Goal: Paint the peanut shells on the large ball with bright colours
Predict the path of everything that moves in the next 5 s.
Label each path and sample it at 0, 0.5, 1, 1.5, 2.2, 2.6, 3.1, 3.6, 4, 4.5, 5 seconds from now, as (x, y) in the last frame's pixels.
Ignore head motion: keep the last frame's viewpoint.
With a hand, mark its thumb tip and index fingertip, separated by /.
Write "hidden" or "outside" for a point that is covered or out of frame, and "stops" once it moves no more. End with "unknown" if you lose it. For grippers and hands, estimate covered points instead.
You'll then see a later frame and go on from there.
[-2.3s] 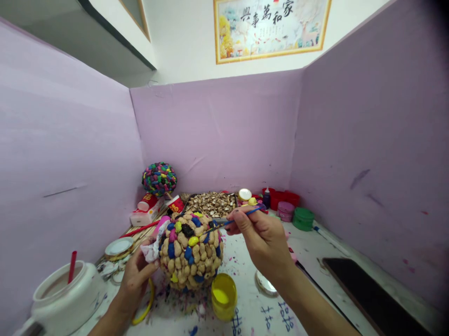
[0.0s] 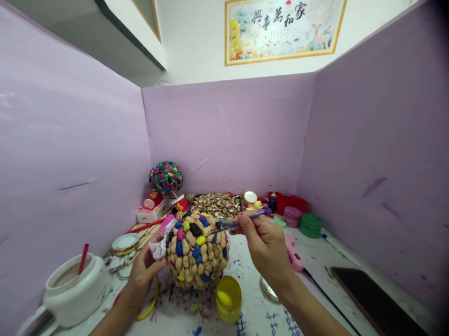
large peanut shell ball: (198, 249) (197, 249) (197, 249) (197, 249) (197, 249) (190, 242) stops
blue paintbrush: (237, 223) (239, 222) (232, 231) (238, 231) (239, 227) (249, 237) (229, 277) (235, 263) (231, 262) (224, 231) (218, 235)
crumpled white tissue: (159, 248) (158, 249) (158, 249) (158, 248) (158, 247) (153, 242) stops
left hand: (167, 256)/(166, 233) (167, 256)/(166, 233) (167, 256)/(167, 234) (166, 255)/(164, 230) (167, 254)/(164, 234) (163, 247)/(161, 236) stops
right hand: (240, 214)/(232, 223) (241, 213)/(234, 224) (233, 228)/(225, 236) (238, 226)/(231, 235) (240, 222)/(231, 228) (245, 224)/(248, 245) (230, 276)/(235, 293) (231, 255)/(239, 278) (226, 253)/(233, 272) (229, 229)/(222, 234) (222, 235)/(214, 237)

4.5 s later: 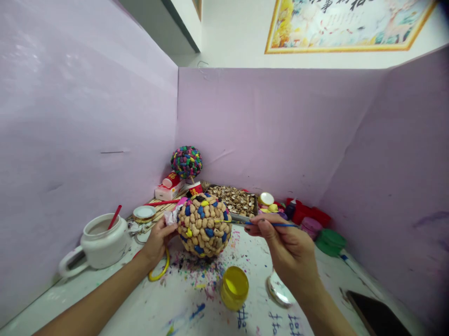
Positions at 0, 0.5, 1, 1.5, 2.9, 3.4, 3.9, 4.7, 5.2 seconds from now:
blue paintbrush: (254, 223) (246, 226) (245, 228) (246, 224) (248, 226) (248, 226) (251, 225) (251, 228) (259, 244)
right hand: (260, 222)/(250, 226) (250, 227)/(241, 226) (245, 230)/(235, 232) (249, 224)/(241, 228) (250, 224)/(241, 230) (250, 225)/(242, 230) (254, 224)/(244, 225) (251, 225)/(240, 232) (257, 231)/(260, 253)

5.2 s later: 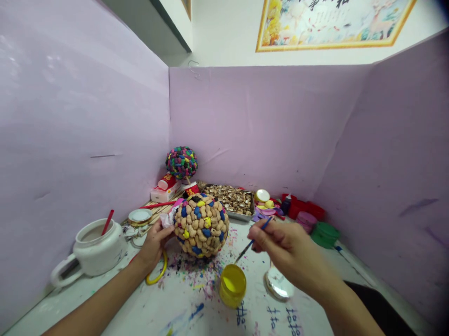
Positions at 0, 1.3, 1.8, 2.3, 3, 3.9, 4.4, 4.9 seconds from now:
blue paintbrush: (253, 241) (241, 237) (239, 236) (238, 239) (238, 235) (241, 228) stops
right hand: (249, 228)/(254, 250) (234, 235)/(226, 236) (233, 237)/(224, 237) (233, 236)/(224, 239) (235, 233)/(225, 234) (240, 228)/(233, 229) stops

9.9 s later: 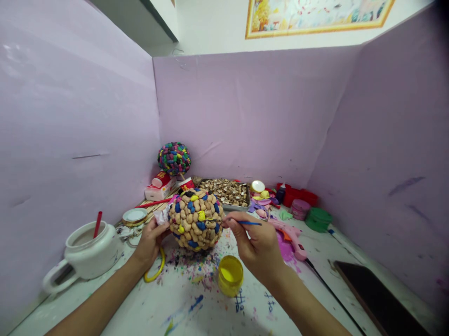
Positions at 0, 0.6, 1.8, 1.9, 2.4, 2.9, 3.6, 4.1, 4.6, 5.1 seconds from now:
blue paintbrush: (234, 220) (233, 220) (240, 219) (245, 217) (234, 222) (233, 224) (233, 225) (247, 220) (238, 217) (240, 220)
right hand: (231, 221)/(222, 224) (233, 220)/(222, 220) (240, 219)/(230, 222) (243, 216)/(235, 219) (231, 221)/(223, 223) (229, 224)/(221, 225) (228, 222)/(223, 225) (242, 218)/(238, 219) (237, 215)/(233, 218) (237, 216)/(234, 220)

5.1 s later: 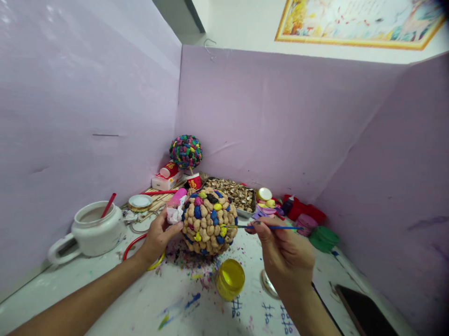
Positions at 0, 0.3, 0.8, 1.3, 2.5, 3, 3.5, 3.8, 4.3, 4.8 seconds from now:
large peanut shell ball: (209, 221) (210, 222) (209, 220) (208, 219) (204, 218) (204, 220) (205, 219) (208, 216) (206, 209) (208, 208)
blue paintbrush: (261, 228) (264, 224) (265, 224) (283, 224) (270, 235) (243, 270) (245, 268) (247, 267) stops
left hand: (185, 223)/(182, 210) (185, 221)/(183, 209) (185, 220)/(182, 209) (184, 218)/(181, 207) (180, 216)/(179, 204) (178, 218)/(180, 201) (182, 217)/(180, 204) (182, 218)/(182, 212) stops
right hand: (259, 224)/(254, 227) (260, 222)/(256, 224) (261, 220)/(255, 225) (275, 220)/(267, 225) (267, 225)/(266, 241) (247, 274)/(254, 289) (249, 274)/(248, 284) (249, 273)/(247, 284) (246, 265)/(242, 275) (245, 266)/(239, 275)

